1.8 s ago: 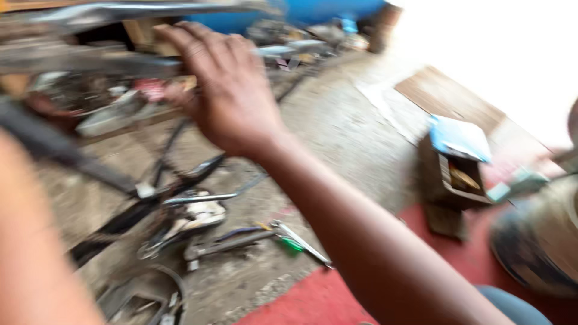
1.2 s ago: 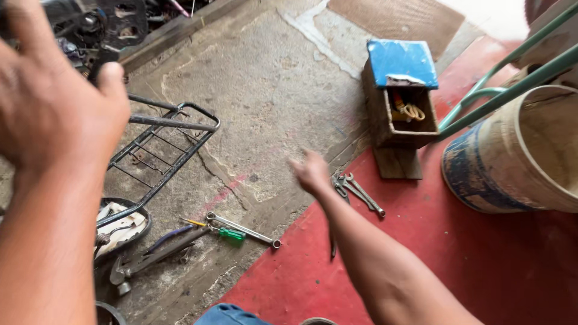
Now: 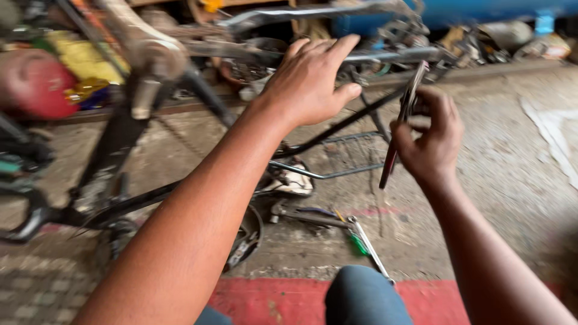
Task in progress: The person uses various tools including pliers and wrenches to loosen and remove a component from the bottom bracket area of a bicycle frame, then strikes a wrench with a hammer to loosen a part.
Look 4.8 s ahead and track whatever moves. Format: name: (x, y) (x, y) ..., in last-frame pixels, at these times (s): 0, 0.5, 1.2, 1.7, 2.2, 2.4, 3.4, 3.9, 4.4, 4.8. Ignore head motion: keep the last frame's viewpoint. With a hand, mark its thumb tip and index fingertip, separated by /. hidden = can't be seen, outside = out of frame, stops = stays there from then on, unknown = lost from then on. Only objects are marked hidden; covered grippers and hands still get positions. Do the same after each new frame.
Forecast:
red-handled groove-joint pliers: (403, 119) (132, 99) outside (44, 126) (133, 98) (154, 101) (107, 117) (138, 107) (182, 90) (194, 88)
black bicycle frame: (203, 95) (108, 112) stops
left hand: (360, 91)/(354, 34) (193, 80)/(200, 83) (73, 53)/(107, 66) (112, 82)/(127, 93) (163, 103)/(172, 103) (175, 107)/(186, 109) (159, 111)/(169, 112) (160, 107)/(169, 102) (168, 92)/(178, 89) (179, 91)/(185, 85)
right hand: (400, 123)/(413, 96) (181, 62)/(181, 36) (146, 98)/(167, 121) (151, 141)/(169, 143) (205, 138)/(207, 143) (219, 138)/(217, 138) (220, 126)/(228, 126) (215, 122)/(214, 116) (217, 118)/(209, 112) (224, 113)/(213, 107)

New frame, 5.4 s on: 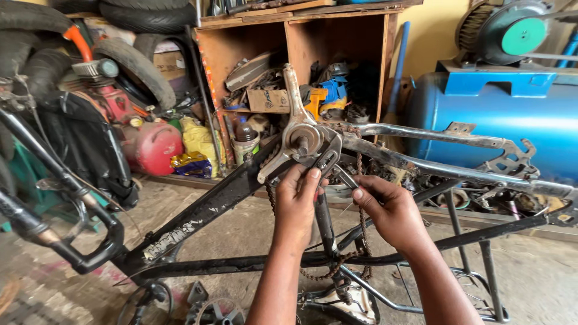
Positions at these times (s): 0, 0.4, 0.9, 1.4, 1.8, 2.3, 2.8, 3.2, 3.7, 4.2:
left hand: (317, 169)/(324, 171) (314, 170)/(318, 169) (314, 167)/(315, 167) (313, 169)/(334, 180) (312, 170)/(324, 180) (312, 168)/(320, 180) (314, 169)/(318, 179) (315, 171)/(320, 181) (316, 170)/(324, 175) (316, 172)/(326, 188)
right hand: (353, 194)/(351, 182) (341, 198)/(337, 189) (337, 218)/(329, 212) (336, 209)/(326, 208) (324, 214)/(319, 219) (334, 205)/(318, 208) (333, 205)/(319, 211) (341, 210)/(320, 203) (340, 203)/(326, 208) (324, 203)/(325, 213)

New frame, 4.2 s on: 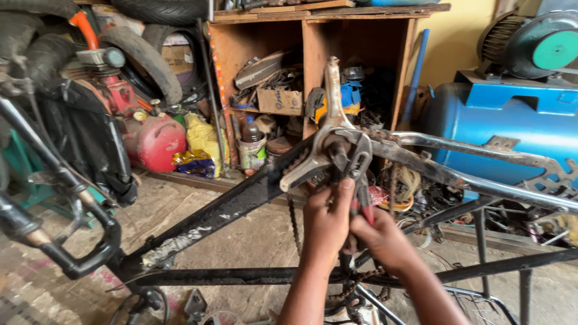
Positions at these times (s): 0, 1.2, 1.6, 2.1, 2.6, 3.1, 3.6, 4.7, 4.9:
red-handled groove-joint pliers: (359, 182) (354, 204) (368, 203) (369, 195) (367, 193) (367, 194) (364, 194) stops
left hand: (347, 184)/(355, 202) (335, 187)/(349, 193) (348, 187)/(364, 195) (348, 178)/(359, 186) (379, 190)/(407, 182) (388, 191)/(404, 205) (399, 195)/(398, 210) (376, 184)/(401, 200) (371, 188)/(411, 193)
right hand: (348, 218)/(347, 229) (379, 280)/(387, 236) (387, 283)/(405, 225) (396, 260)/(424, 206) (404, 265)/(428, 201) (406, 270)/(436, 249) (399, 262)/(437, 225) (408, 265)/(434, 231) (407, 262)/(434, 217)

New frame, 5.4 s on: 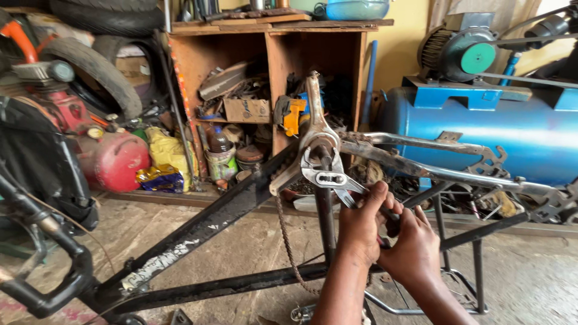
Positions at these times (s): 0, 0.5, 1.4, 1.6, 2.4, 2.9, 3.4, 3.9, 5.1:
red-handled groove-joint pliers: (347, 189) (340, 211) outside (334, 322) stops
left hand: (382, 185)/(383, 194) (364, 205)/(372, 219) outside/(356, 315) (445, 306)/(431, 293) (513, 196)/(475, 143) (550, 144)/(473, 110) outside unknown
right hand: (375, 236)/(394, 222) (361, 258)/(376, 213) (377, 259)/(375, 236) (408, 242)/(407, 227) (469, 145)/(455, 150) (469, 125)/(453, 141) outside unknown

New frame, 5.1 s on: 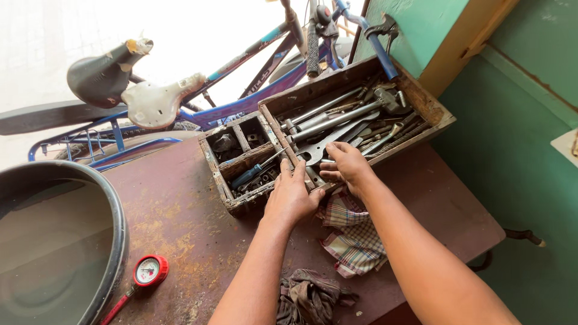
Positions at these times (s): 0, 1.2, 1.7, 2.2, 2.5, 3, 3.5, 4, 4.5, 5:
large flat double-ended spanner: (330, 143) outside hidden hidden hidden hidden hidden hidden hidden hidden
left hand: (322, 192)/(300, 160) outside unknown
right hand: (329, 143)/(326, 145) outside unknown

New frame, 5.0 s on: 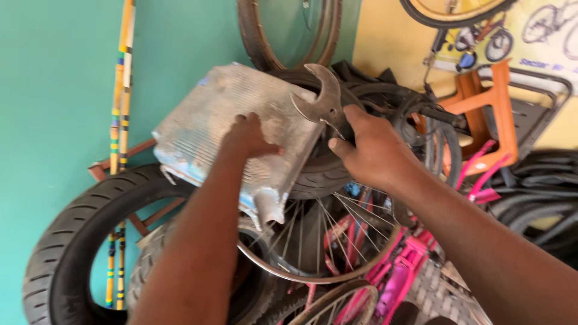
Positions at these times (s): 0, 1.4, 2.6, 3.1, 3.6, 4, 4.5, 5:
large flat double-ended spanner: (345, 131) (577, 273) outside outside hidden hidden hidden hidden
worn grey plastic stool: (239, 135) (288, 168) outside outside outside hidden hidden hidden
left hand: (280, 154)/(253, 118) (344, 207)/(305, 166) outside outside outside unknown
right hand: (332, 143)/(344, 122) (540, 286)/(556, 248) outside outside unknown

